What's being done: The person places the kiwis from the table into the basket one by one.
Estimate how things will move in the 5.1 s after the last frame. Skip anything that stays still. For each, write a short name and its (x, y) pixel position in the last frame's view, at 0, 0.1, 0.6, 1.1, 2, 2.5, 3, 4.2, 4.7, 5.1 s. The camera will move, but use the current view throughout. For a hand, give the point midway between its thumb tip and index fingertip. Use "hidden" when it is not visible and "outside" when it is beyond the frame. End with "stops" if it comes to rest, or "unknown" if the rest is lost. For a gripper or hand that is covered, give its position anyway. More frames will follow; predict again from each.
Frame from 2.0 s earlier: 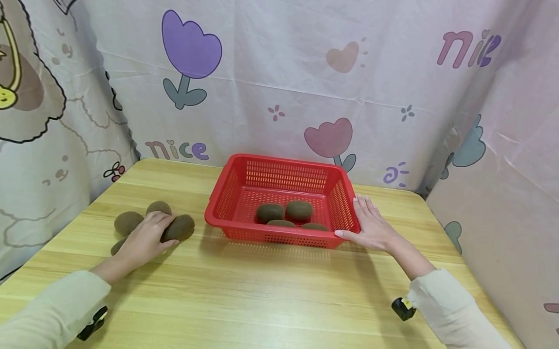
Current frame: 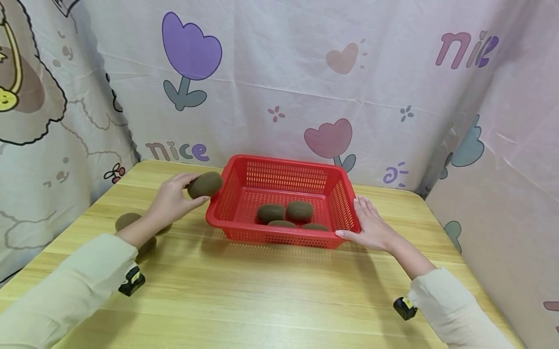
brown kiwi: (205, 185) (210, 184) (233, 185) (249, 195) (248, 214) stops
left hand: (196, 187) (201, 186) (225, 187) (242, 199) (248, 202) (242, 193) (218, 198) (169, 226) (157, 235) (143, 243)

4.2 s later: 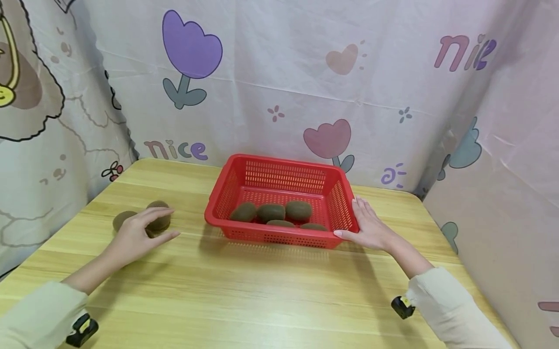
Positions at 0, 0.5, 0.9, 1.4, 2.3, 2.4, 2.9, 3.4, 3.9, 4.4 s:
brown kiwi: (133, 243) (133, 243) (137, 242) (139, 245) (159, 233) (162, 229) (171, 210) (192, 196) (219, 188) (240, 186)
left hand: (167, 224) (155, 234) (141, 242) (137, 247) (156, 234) (158, 231) (168, 210) (190, 195) (218, 188) (239, 185)

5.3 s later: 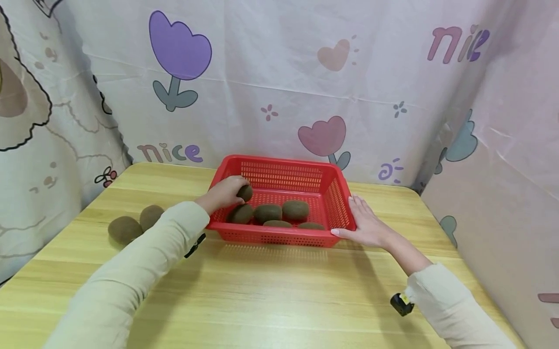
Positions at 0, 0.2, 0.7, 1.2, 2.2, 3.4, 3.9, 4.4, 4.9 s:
brown kiwi: (124, 230) (124, 230) (124, 230) (124, 230) (124, 230) (124, 230) (122, 231) (124, 234) (132, 238)
left hand: (241, 194) (241, 194) (239, 182) (228, 184) (179, 192) (127, 216) (123, 223) (123, 233) (126, 239)

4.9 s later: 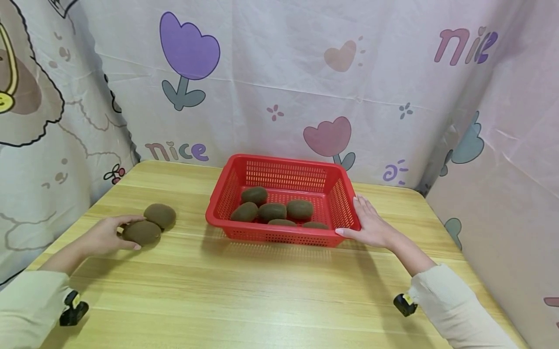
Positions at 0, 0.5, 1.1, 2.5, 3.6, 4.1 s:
brown kiwi: (141, 233) (150, 235) (168, 225) (231, 196) (253, 219) (253, 219)
left hand: (134, 235) (142, 237) (159, 227) (224, 199) (241, 205) (217, 190)

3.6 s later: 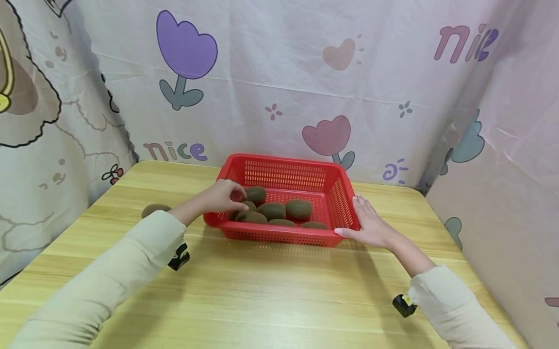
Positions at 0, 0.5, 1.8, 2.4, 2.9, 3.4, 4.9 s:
brown kiwi: (155, 210) (155, 210) (159, 214) (159, 216) (159, 216) (158, 206) (201, 182)
left hand: (239, 205) (215, 191) (159, 208) (155, 215) (153, 215) (152, 206) (196, 181)

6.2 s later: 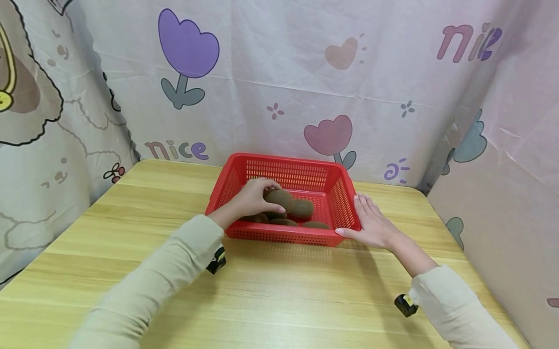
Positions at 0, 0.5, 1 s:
brown kiwi: (279, 203) (297, 213) hidden
left hand: (278, 202) (295, 213) unknown

